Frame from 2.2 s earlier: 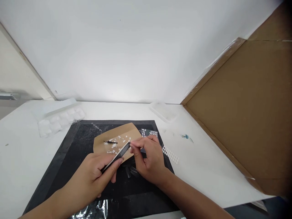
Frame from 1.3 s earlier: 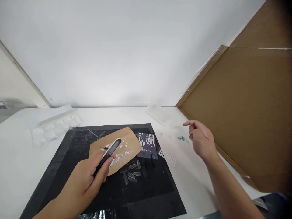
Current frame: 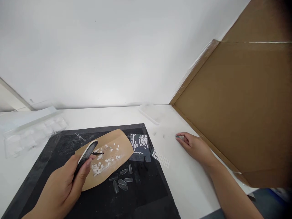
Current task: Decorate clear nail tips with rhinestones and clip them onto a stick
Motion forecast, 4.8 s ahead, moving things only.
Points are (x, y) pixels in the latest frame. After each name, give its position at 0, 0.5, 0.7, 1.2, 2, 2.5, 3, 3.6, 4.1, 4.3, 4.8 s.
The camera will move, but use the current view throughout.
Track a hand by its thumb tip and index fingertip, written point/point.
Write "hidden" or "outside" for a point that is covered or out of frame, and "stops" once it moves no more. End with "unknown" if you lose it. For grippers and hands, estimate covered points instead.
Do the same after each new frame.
black and white nail file: (85, 157) (85, 156) (90, 159) (128, 209) (113, 189) (105, 178) (122, 174) (107, 138) (113, 146) (113, 149) (116, 148)
small clear nail tip: hidden hidden hidden hidden hidden hidden hidden (128, 139) (122, 140) (119, 147) (123, 142)
left hand: (90, 164)/(91, 158) (90, 161)/(90, 157) (93, 166)/(95, 164) (114, 205)/(116, 206) (109, 204)/(113, 200) (115, 192)/(117, 196) (116, 186)/(116, 177) (107, 144)/(112, 147) (112, 149)/(116, 158) (113, 153)/(112, 167) (114, 152)/(116, 163)
right hand: (177, 138)/(177, 137) (183, 134)/(183, 134) (181, 133)/(182, 133) (73, 146)/(74, 142) outside outside (39, 135)/(40, 133) (132, 141)/(130, 138) (123, 143)/(123, 143) (122, 149)/(121, 151) (125, 145)/(124, 149)

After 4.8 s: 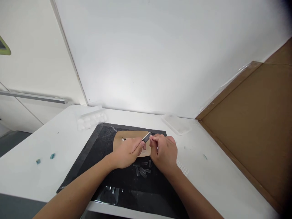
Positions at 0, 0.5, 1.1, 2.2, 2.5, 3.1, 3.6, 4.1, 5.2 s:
black and white nail file: (145, 139) (144, 140) (145, 139) (146, 141) (146, 142) (145, 140) (146, 140) (146, 139) (135, 129)
small clear nail tip: (150, 137) (150, 138) (150, 138) (151, 139) (151, 139) (147, 143) (151, 138) (149, 140) (144, 138)
left hand: (144, 141)/(143, 151) (144, 141)/(142, 151) (145, 142)/(143, 152) (145, 145)/(143, 153) (146, 145)/(143, 154) (145, 144)/(143, 153) (146, 143)/(144, 153) (146, 143)/(145, 152) (144, 141)/(146, 136)
right hand: (151, 140)/(150, 143) (152, 140)/(151, 143) (152, 141)/(151, 144) (153, 141)/(152, 144) (152, 141)/(152, 145) (150, 144)/(149, 147) (152, 141)/(151, 144) (150, 141)/(150, 141) (145, 153)/(142, 135)

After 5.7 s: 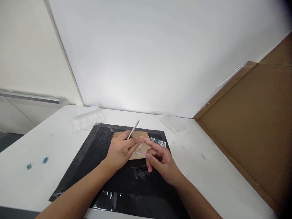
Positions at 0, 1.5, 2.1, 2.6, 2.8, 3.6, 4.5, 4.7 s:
black and white nail file: (132, 132) (129, 129) (127, 128) (138, 133) (140, 135) (144, 144) stops
small clear nail tip: (141, 138) hidden hidden (151, 143) (150, 142) (149, 144) (145, 146) (147, 144)
left hand: (140, 142)/(143, 138) (135, 139)/(135, 138) (128, 132)/(121, 117) (136, 138)/(142, 134) (139, 139)/(142, 141) (144, 146)/(145, 154) (143, 147)/(141, 157) (143, 147)/(141, 156)
right hand: (146, 153)/(141, 137) (150, 144)/(149, 136) (154, 141)/(154, 139) (153, 143)/(152, 142) (151, 144)/(150, 144) (151, 145)/(149, 147) stops

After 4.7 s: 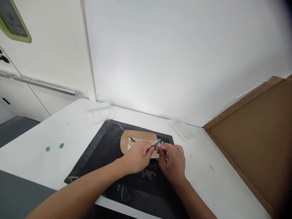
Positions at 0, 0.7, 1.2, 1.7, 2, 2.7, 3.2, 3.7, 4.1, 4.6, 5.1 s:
small clear nail tip: (158, 145) (160, 146) (164, 143) (157, 148) (158, 148) (158, 147) (170, 143) (160, 144) (156, 147) (156, 146) (161, 143)
left hand: (154, 148)/(151, 156) (155, 148)/(153, 157) (156, 149)/(152, 158) (156, 147)/(151, 157) (156, 146)/(152, 156) (156, 147)/(153, 157) (157, 146)/(157, 154) (155, 148)/(154, 154) (153, 147)/(152, 154) (150, 147)/(151, 148) (147, 149)/(150, 146)
right hand: (160, 147)/(160, 150) (163, 147)/(163, 150) (164, 145)/(165, 150) (161, 147)/(161, 152) (162, 147)/(161, 151) (162, 147)/(162, 151) (169, 144)/(169, 146) (161, 146)/(162, 150) (159, 147)/(159, 152) (158, 146)/(159, 152) (160, 145)/(161, 151)

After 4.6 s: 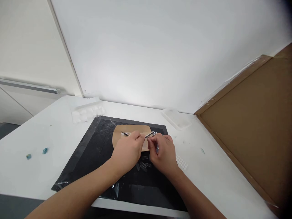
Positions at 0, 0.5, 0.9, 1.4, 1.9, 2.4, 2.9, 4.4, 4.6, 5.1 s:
black and white nail file: (147, 136) (149, 135) (147, 138) (147, 138) (146, 137) (143, 131) stops
small clear nail tip: (148, 139) (153, 135) (148, 139) (148, 139) (161, 133) hidden hidden hidden hidden hidden
left hand: (143, 140)/(143, 141) (140, 142)/(143, 139) (140, 142)/(142, 138) (138, 144)/(141, 139) (138, 144)/(142, 139) (138, 137)/(139, 134) (140, 137)/(139, 134) stops
right hand: (151, 139)/(152, 145) (152, 137)/(154, 143) (150, 139)/(151, 144) (152, 139)/(152, 143) (161, 135)/(161, 140) (178, 129)/(174, 127) (186, 127)/(179, 130) (186, 132)/(184, 125) (179, 134)/(178, 130) (175, 136)/(174, 133)

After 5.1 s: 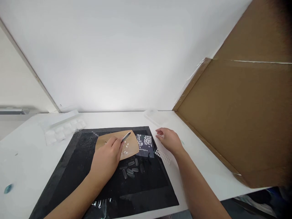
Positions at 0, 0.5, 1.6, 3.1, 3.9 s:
small clear nail tip: (156, 133) (152, 130) (132, 142) (133, 139) (135, 138)
right hand: (157, 135)/(156, 132) (154, 129)/(152, 129) (135, 142)/(134, 142) (133, 142)/(135, 147) (135, 139)/(136, 141)

